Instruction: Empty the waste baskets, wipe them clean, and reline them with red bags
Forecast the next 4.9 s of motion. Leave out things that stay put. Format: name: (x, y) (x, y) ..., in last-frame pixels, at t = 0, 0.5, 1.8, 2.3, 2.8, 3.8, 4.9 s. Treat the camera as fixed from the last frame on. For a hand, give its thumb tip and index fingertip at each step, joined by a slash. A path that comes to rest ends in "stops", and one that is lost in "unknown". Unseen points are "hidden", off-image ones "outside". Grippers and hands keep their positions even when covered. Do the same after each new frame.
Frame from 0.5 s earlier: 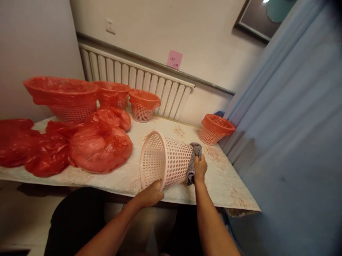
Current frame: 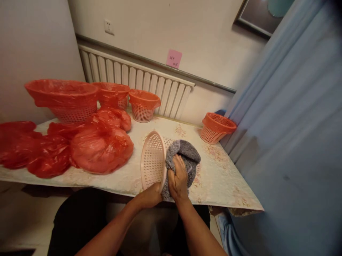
gray knitted cloth: (182, 162) (181, 157) (179, 158) (179, 156) (191, 156) (178, 154) (192, 166)
left hand: (166, 197)/(177, 189) (167, 201)/(179, 184) (163, 191)/(175, 179) (172, 191)/(177, 173) (176, 185)/(180, 166) (158, 197)/(171, 187) (173, 187)/(178, 175)
right hand: (172, 170)/(170, 156) (172, 152)/(167, 143) (171, 166)/(166, 151) (170, 155)/(165, 142) (191, 153)/(189, 146) (169, 152)/(164, 142) (195, 166)/(198, 159)

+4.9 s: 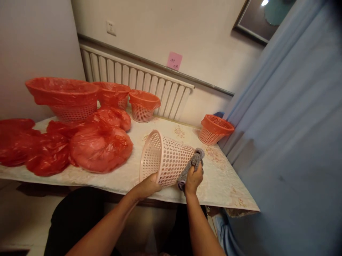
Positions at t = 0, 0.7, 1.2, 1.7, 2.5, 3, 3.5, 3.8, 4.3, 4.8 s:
gray knitted cloth: (191, 166) (175, 155) (178, 157) (187, 158) (176, 157) (176, 156) (191, 160) (193, 166) (175, 156) (176, 157)
left hand: (172, 186)/(177, 174) (156, 193)/(167, 186) (168, 193)/(175, 176) (174, 186)/(177, 171) unknown
right hand: (193, 167)/(196, 159) (168, 157)/(164, 145) (170, 157)/(165, 146) (184, 155)/(181, 147) (169, 164)/(167, 151) (171, 157)/(167, 146) (190, 156)/(188, 151) (194, 166)/(195, 160) (170, 159)/(166, 147) (171, 159)/(168, 148)

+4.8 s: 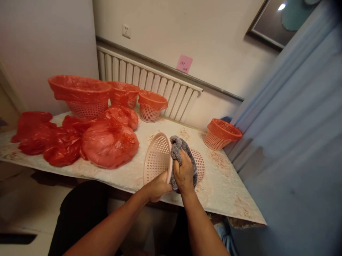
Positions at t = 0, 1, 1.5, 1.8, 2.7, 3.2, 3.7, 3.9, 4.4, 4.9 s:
gray knitted cloth: (183, 159) (181, 162) (182, 158) (180, 158) (180, 159) (182, 156) (196, 164) (198, 169) (179, 158) (181, 157)
left hand: (179, 190)/(183, 171) (165, 193)/(177, 184) (170, 193)/(178, 182) (180, 184)/(184, 171) (167, 192)/(178, 182) (178, 192)/(181, 175) (179, 191)/(186, 173) (173, 193)/(185, 176) (165, 195)/(177, 189) (173, 194)/(180, 180)
right hand: (178, 160)/(176, 149) (176, 171)/(174, 157) (178, 160)/(175, 148) (182, 157)/(178, 149) (175, 170)/(174, 156) (177, 156)/(173, 147) (199, 156)/(196, 154) (203, 163)/(201, 161) (176, 165)/(174, 153) (177, 157)/(175, 147)

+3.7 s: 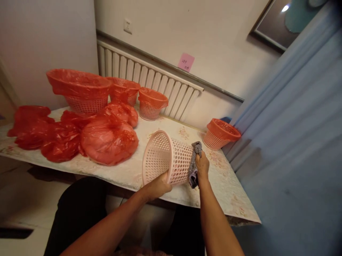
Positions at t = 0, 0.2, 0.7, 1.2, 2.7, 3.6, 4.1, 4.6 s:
gray knitted cloth: (194, 162) (196, 168) (179, 156) (181, 155) (180, 154) (186, 169) (179, 151) (192, 157)
left hand: (178, 189)/(185, 171) (172, 191)/(184, 174) (164, 192)/(175, 187) (171, 192)/(179, 178) (168, 193)/(176, 185) (171, 189)/(182, 176) (163, 193)/(174, 185) (178, 181)/(183, 165)
right hand: (198, 154)/(195, 153) (202, 162)/(200, 159) (175, 163)/(173, 151) (177, 155)/(174, 145) (176, 154)/(172, 146) (187, 171)/(188, 161) (176, 150)/(171, 147) (192, 150)/(189, 149)

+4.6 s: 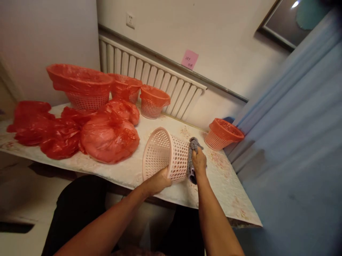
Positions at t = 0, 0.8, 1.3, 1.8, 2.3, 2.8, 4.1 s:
gray knitted cloth: (193, 158) (179, 154) (179, 153) (196, 168) (179, 154) stops
left hand: (179, 183)/(185, 166) (161, 191)/(171, 186) (176, 181)/(181, 166) (169, 185)/(181, 171) (160, 190)/(170, 185) (179, 182)/(182, 164) (160, 190)/(170, 184)
right hand: (194, 151)/(191, 149) (176, 156)/(172, 145) (177, 152)/(175, 143) (200, 163)/(199, 159) (175, 157)/(172, 146) (177, 153)/(173, 145) (176, 152)/(171, 145)

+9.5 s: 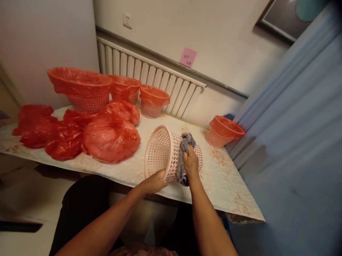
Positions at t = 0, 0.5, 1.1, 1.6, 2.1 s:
gray knitted cloth: (185, 156) (189, 169) (181, 170) (182, 173) (178, 164)
left hand: (170, 184)/(181, 174) (174, 190)/(187, 180) (179, 201)/(183, 189) (180, 200)/(185, 188) (167, 178)/(175, 167)
right hand: (186, 153)/(183, 145) (196, 164)/(190, 161) (184, 173)/(186, 157) (185, 174)/(182, 167) (178, 176)/(177, 162)

